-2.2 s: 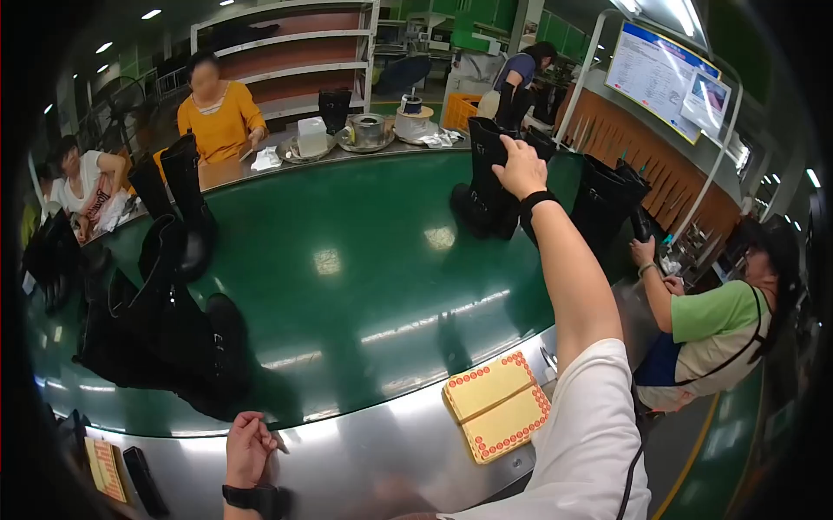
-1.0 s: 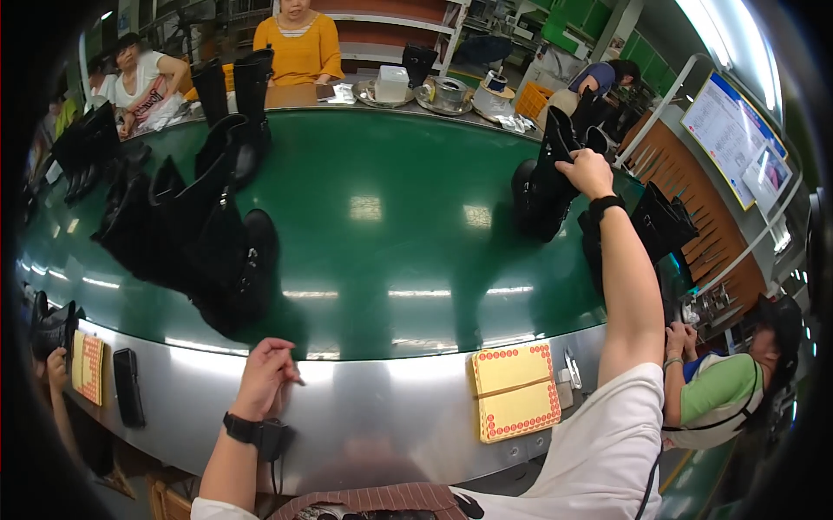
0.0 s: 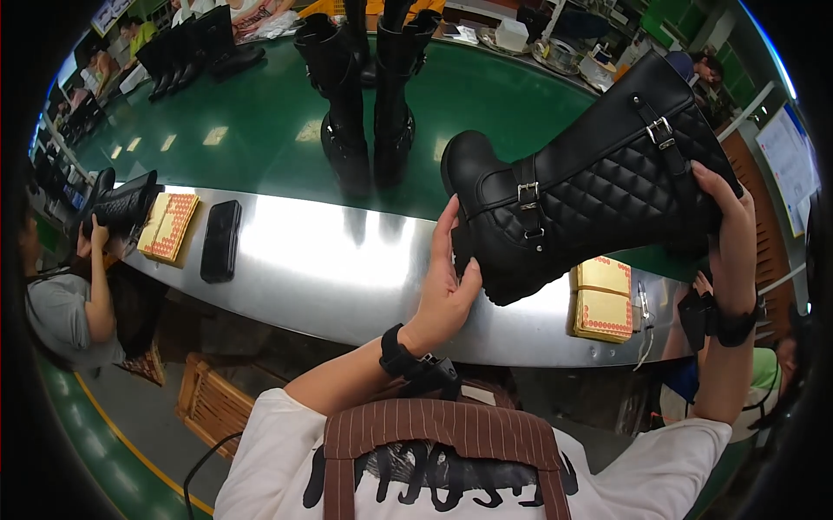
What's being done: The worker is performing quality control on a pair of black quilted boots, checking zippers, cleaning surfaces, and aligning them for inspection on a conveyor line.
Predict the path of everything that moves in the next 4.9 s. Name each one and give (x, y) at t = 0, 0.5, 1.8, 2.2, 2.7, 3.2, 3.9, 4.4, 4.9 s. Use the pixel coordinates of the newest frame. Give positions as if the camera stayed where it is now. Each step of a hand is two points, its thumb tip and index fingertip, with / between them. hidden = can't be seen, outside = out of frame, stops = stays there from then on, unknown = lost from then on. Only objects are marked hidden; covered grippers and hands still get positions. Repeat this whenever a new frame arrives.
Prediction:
black quilted boot: (586, 195) (571, 204) (450, 186) (461, 194) (478, 211) (453, 198) (432, 208) (437, 192) (382, 185)
black quilted boot: (534, 281) (523, 287) (601, 270) (633, 251) stops
left hand: (481, 268)/(455, 202) (449, 234)/(436, 200) (429, 269)/(329, 173) (464, 182)/(460, 137) (485, 178)/(475, 154) (470, 136)/(452, 120) (330, 338)/(360, 304) (409, 274)/(410, 195) (414, 277)/(394, 244)
right hand: (701, 170)/(685, 162) (688, 182)/(677, 169) (557, 315)/(570, 311) (531, 289)/(530, 282) (503, 144)/(494, 188) (484, 247)/(486, 248) (512, 140)/(479, 149) (502, 158)/(477, 142) (425, 256)/(433, 255)

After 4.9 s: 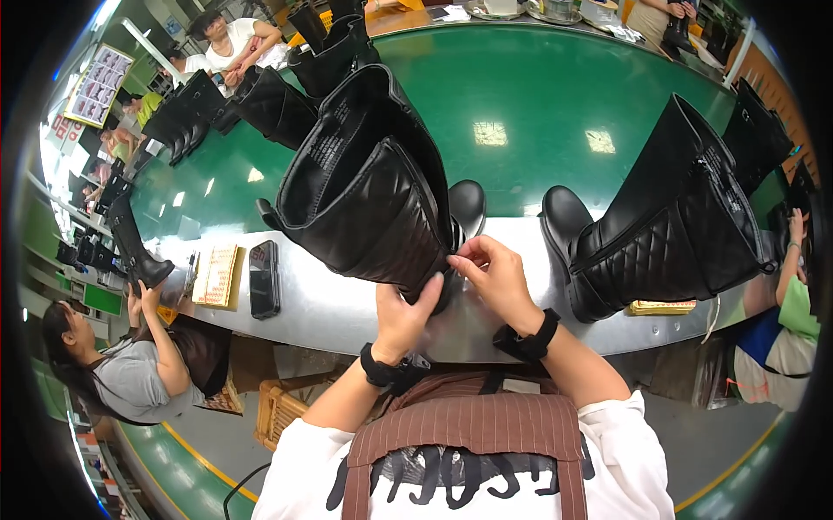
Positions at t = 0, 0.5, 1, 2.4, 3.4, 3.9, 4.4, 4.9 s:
black quilted boot: (657, 227) (657, 227) (657, 227) (680, 272) (659, 240) (662, 228) stops
left hand: (442, 285)/(417, 255) (449, 292)/(440, 270) (427, 373)/(385, 323) (627, 231)/(613, 150) (593, 201)/(605, 195) (624, 231)/(614, 174) (571, 291)/(561, 290) (577, 260)/(563, 283)
right hand: (452, 260)/(462, 256) (469, 179)/(482, 228) (710, 282)/(731, 218) (724, 398)/(725, 382) (743, 326)/(761, 303) (715, 238)/(778, 189) (582, 319)/(592, 289) (580, 309)/(595, 280)

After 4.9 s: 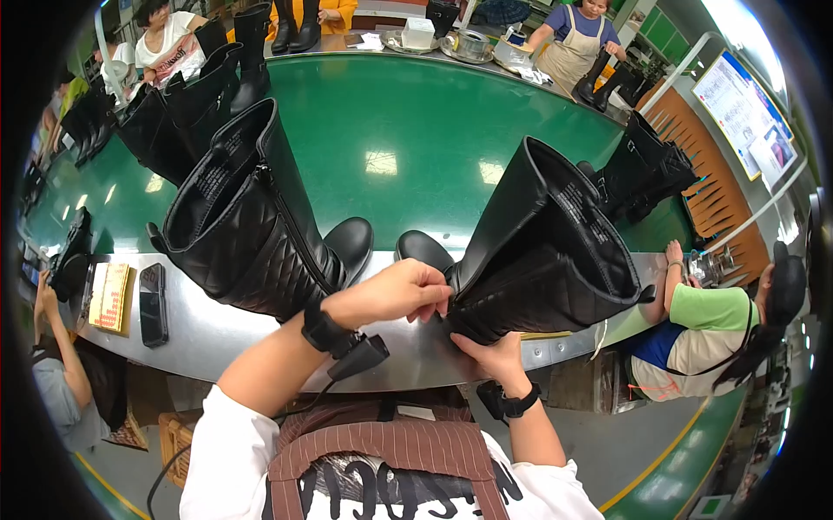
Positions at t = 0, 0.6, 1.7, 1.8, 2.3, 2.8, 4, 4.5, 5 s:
black quilted boot: (258, 231) (258, 231) (254, 245) (234, 270) (257, 280) (249, 267) (497, 321) (296, 151) (307, 148)
black quilted boot: (534, 260) (529, 260) (491, 258) (488, 278) (462, 278) (509, 274) (515, 251) (484, 154) (431, 150)
left hand: (450, 292)/(437, 313) (456, 316)/(448, 313) (328, 321)/(315, 291) (319, 314)/(315, 289) (310, 306)/(329, 280) (284, 345)/(295, 291) (340, 261)/(367, 243) (274, 247)/(323, 228) (273, 250)/(308, 234)
right hand: (458, 336)/(472, 309) (455, 338)/(466, 314) (410, 335)/(418, 306) (411, 327)/(417, 297) (442, 317)/(413, 299) (480, 355)/(455, 302) (458, 275)/(434, 258) (503, 268)/(471, 243) (478, 260)/(451, 243)

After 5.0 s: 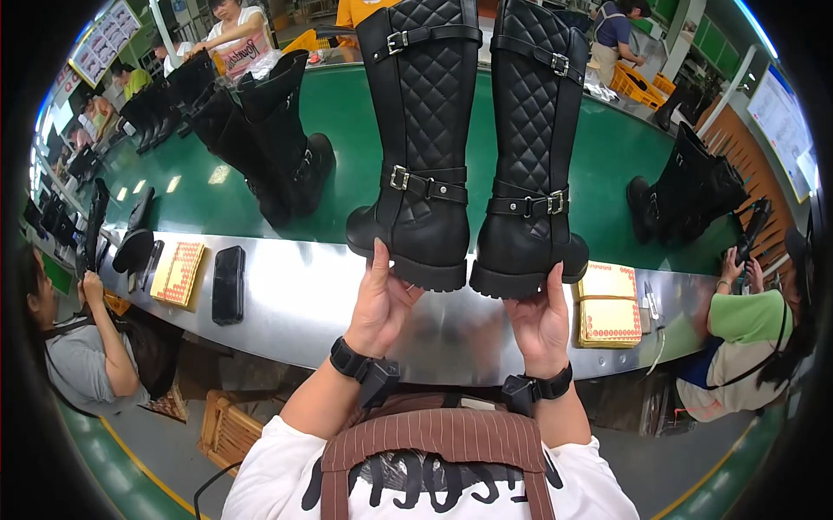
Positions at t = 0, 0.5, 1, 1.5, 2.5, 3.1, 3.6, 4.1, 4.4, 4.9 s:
black quilted boot: (423, 149) (426, 141) (426, 135) (458, 174) hidden (493, 78) stops
black quilted boot: (531, 162) (540, 142) (548, 138) (526, 201) (503, 65) (460, 71) (457, 60) stops
left hand: (373, 241)/(405, 230) (381, 248)/(398, 234) (381, 251)/(402, 237) (408, 259)/(447, 255) (390, 254)/(411, 254) (390, 258)/(411, 257) (392, 254)/(414, 258) stops
right hand: (562, 266)/(536, 249) (561, 274)/(535, 254) (553, 275)/(531, 260) (495, 306)/(543, 246) (475, 96)/(506, 98) (458, 136)/(467, 111) (484, 152)/(494, 136) (675, 157)/(691, 126) (692, 168)/(704, 159) (670, 105)/(683, 92)

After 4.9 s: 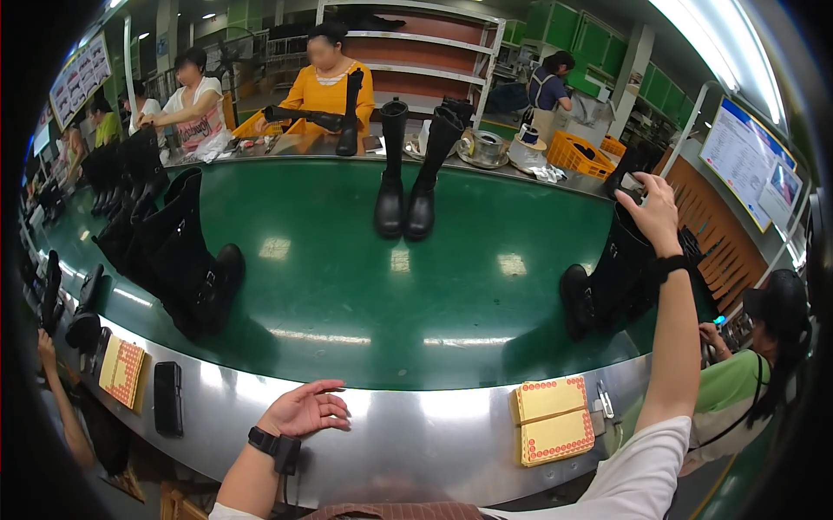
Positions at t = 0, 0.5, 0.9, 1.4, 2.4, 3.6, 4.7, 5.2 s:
black quilted boot: (428, 175) (428, 175) (429, 174) (405, 415) (406, 435) (400, 435) (425, 444) (426, 446)
small beige cleaning pad: (597, 422) (597, 422) (597, 422) (597, 422) (597, 422) (597, 422) (575, 388) (541, 353)
left hand: (318, 382)/(342, 387) (323, 394)/(349, 399) (325, 388)/(350, 394) (383, 296)/(401, 251) (456, 298)/(447, 313) (451, 311)/(456, 317) (497, 313)/(488, 330) (499, 318)/(493, 333)
right hand: (622, 195)/(637, 176) (450, 156)/(467, 116) (447, 149)/(447, 142) (465, 306)/(460, 297) (493, 297)/(486, 340) (607, 406)/(616, 408) (576, 388)/(575, 390) (548, 323)/(552, 334)

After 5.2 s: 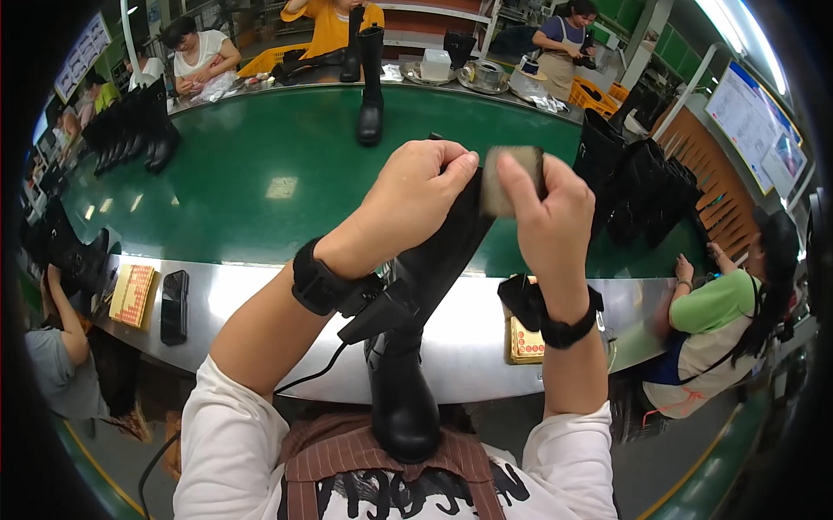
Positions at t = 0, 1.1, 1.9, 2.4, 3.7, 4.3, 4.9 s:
black quilted boot: (414, 312) (404, 302) (398, 293) (399, 287) (443, 291) (441, 286) (435, 292)
small beige cleaning pad: (510, 181) (591, 203) (599, 324) (596, 323) hidden hidden hidden
left hand: (475, 160)/(472, 181) (444, 155)/(459, 169) (417, 159)/(435, 172) (438, 153)/(456, 174) (459, 183)/(471, 192) (456, 183)/(456, 198) (439, 184)/(448, 197)
right hand: (514, 153)/(524, 179) (602, 193)/(591, 196) (601, 317)/(605, 320) (606, 314)/(615, 312) (492, 185)/(510, 206) (487, 189)/(503, 208) (473, 179)/(485, 199)

